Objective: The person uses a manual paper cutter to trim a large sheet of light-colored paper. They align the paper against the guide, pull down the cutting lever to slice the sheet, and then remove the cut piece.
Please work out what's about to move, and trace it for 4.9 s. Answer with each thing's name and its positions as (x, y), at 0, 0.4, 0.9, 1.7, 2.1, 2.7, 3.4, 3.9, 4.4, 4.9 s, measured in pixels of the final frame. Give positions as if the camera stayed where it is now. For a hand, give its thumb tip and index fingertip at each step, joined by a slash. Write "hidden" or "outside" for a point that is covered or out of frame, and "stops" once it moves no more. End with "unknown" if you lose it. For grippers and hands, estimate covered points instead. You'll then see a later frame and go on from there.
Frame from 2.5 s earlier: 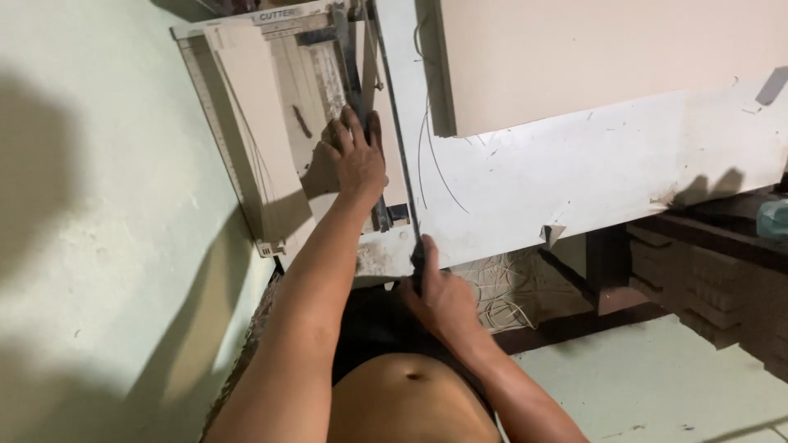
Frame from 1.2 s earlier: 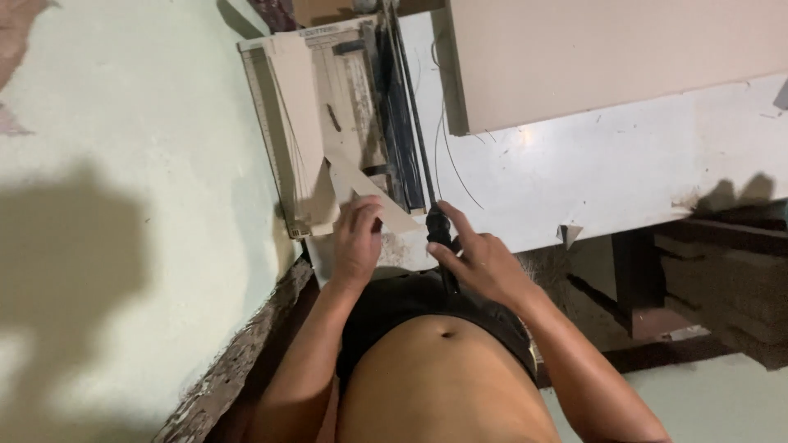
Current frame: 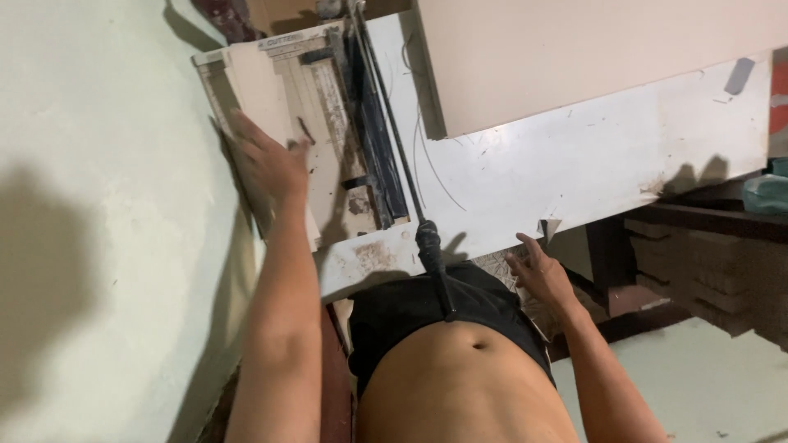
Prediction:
large beige paper sheet: (597, 43) (597, 43) (597, 43) (571, 85) (531, 102) (516, 100) (527, 98) (541, 79) (541, 93) (526, 81)
beige paper strip: hidden hidden hidden hidden hidden hidden hidden (370, 126) (308, 124) (308, 126)
left hand: (302, 145)/(233, 114) (308, 216)/(269, 176) (487, 100)/(449, 62) (375, 112)/(333, 81) (351, 197)/(334, 171) (381, 163)/(364, 106) (371, 169)/(365, 107) (390, 182)/(386, 177) (336, 179)/(343, 164) (387, 173)/(369, 114)
right hand: (507, 259)/(519, 238) (502, 280)/(516, 263) (520, 114)/(524, 126) (501, 174)/(506, 181) (446, 196)/(447, 203) (435, 175)/(427, 189) (406, 248)/(417, 223) (445, 209)/(442, 206) (474, 188)/(480, 192) (455, 179)/(457, 180)

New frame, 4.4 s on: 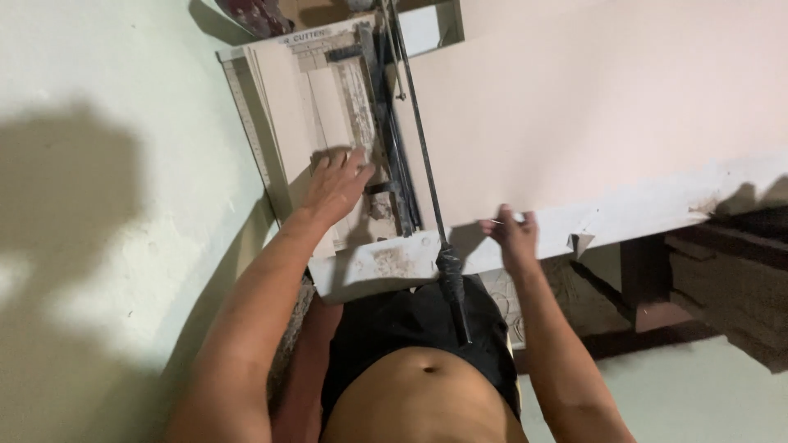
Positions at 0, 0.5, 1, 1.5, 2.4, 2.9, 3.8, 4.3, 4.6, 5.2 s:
black-handled cutter lever: (449, 262) (449, 262) (440, 262) (451, 264) (449, 265) (434, 241) (445, 263) (445, 263) (445, 263) (432, 251)
large beige paper sheet: (591, 113) (575, 101) (581, 112) (592, 109) (579, 107) (575, 106) (587, 81) (602, 119) (584, 111) (569, 117)
beige paper strip: hidden hidden hidden (406, 139) (330, 130) (330, 130) hidden hidden hidden hidden
beige paper strip: hidden hidden hidden hidden hidden (407, 150) (332, 136) stops
left hand: (358, 187)/(366, 172) (411, 183)/(395, 120) (404, 184)/(394, 117) (412, 171)/(420, 172) (405, 185)/(396, 124) (396, 183)/(396, 122) (364, 217)/(368, 223) (391, 191)/(387, 169) (412, 193)/(398, 133) (395, 183)/(399, 127)
right hand: (504, 204)/(510, 207) (483, 192)/(486, 192) (424, 279)/(450, 238) (461, 261)/(468, 235) (477, 199)/(477, 207) (428, 259)/(442, 232) (459, 218)/(454, 218) (499, 214)/(502, 217) (488, 199)/(488, 204) (428, 265)/(442, 236)

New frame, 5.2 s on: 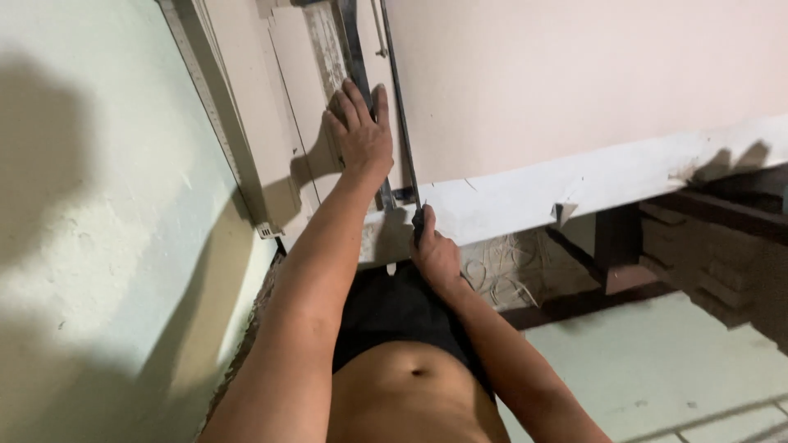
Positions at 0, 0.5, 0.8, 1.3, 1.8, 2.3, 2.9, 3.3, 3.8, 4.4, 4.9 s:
black-handled cutter lever: (419, 223) (429, 239) (438, 238) (438, 238) (438, 238) (438, 238) (421, 221) (432, 234) stops
large beige paper sheet: (579, 74) (623, 68) (623, 68) (628, 19) (601, 86) (588, 55) (587, 71) (612, 61) (593, 92) (586, 100) (612, 99)
beige paper strip: (393, 117) (397, 121) (380, 105) (306, 90) (304, 97) (304, 97) (304, 97) (304, 97) hidden hidden hidden
beige paper strip: hidden hidden hidden hidden hidden hidden (393, 114) (381, 104) (308, 96) stops
left hand: (378, 149)/(381, 84) (384, 145)/(379, 89) (415, 179)/(398, 197) (348, 169)/(345, 164) (366, 157)/(369, 138) (388, 154)/(378, 81) (388, 154)/(379, 76) (393, 186)/(391, 194) (374, 167)/(376, 135) (396, 166)/(384, 91) (385, 165)/(391, 92)
right hand: (415, 237)/(430, 207) (416, 257)/(439, 215) (480, 188)/(477, 192) (516, 129)/(508, 144) (502, 190)/(509, 195) (481, 164)/(481, 175) (412, 235)/(429, 206) (492, 174)/(500, 179) (480, 185)/(482, 186) (424, 247)/(453, 200) (419, 253)/(438, 221)

